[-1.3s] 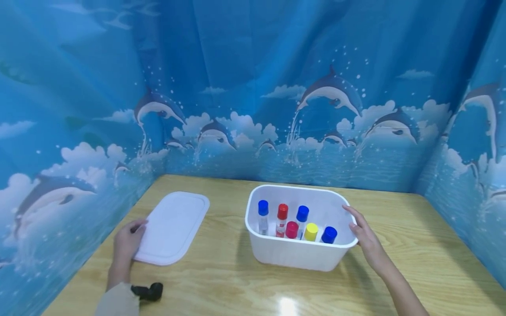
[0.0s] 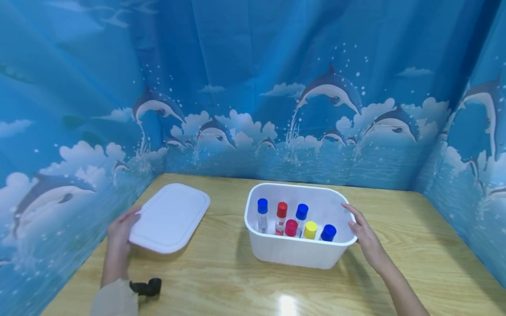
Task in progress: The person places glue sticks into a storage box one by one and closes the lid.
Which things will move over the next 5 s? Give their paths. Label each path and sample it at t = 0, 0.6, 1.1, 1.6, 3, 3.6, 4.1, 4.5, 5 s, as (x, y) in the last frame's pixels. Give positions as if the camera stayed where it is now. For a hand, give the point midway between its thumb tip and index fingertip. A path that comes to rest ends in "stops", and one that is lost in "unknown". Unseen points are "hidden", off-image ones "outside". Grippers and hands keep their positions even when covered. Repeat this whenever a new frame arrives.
white plastic box lid: (170, 218) (178, 204) (186, 195) (194, 187) (231, 187) (246, 191) (260, 196) (271, 199) (281, 206)
left hand: (138, 212) (144, 197) (151, 190) (157, 178) (197, 171) (211, 172) (226, 173) (237, 175) (246, 178)
right hand: (347, 213) (347, 213) (346, 212) (347, 212) (346, 212) (348, 209) (336, 185) (319, 176) (318, 176)

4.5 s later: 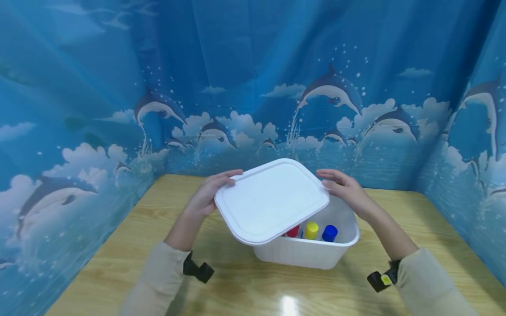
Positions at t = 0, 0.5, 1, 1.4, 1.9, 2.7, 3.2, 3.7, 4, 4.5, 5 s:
white plastic box lid: (272, 200) (282, 206) (289, 204) (300, 202) (301, 202) (299, 206) (300, 208) (301, 208) (301, 209) stops
left hand: (238, 176) (248, 179) (250, 178) (248, 185) (248, 193) (248, 194) (250, 197) (252, 197) (253, 198) (253, 202) (253, 204)
right hand: (320, 177) (319, 177) (332, 177) (344, 181) (349, 188) (346, 201) (345, 206) (346, 209) stops

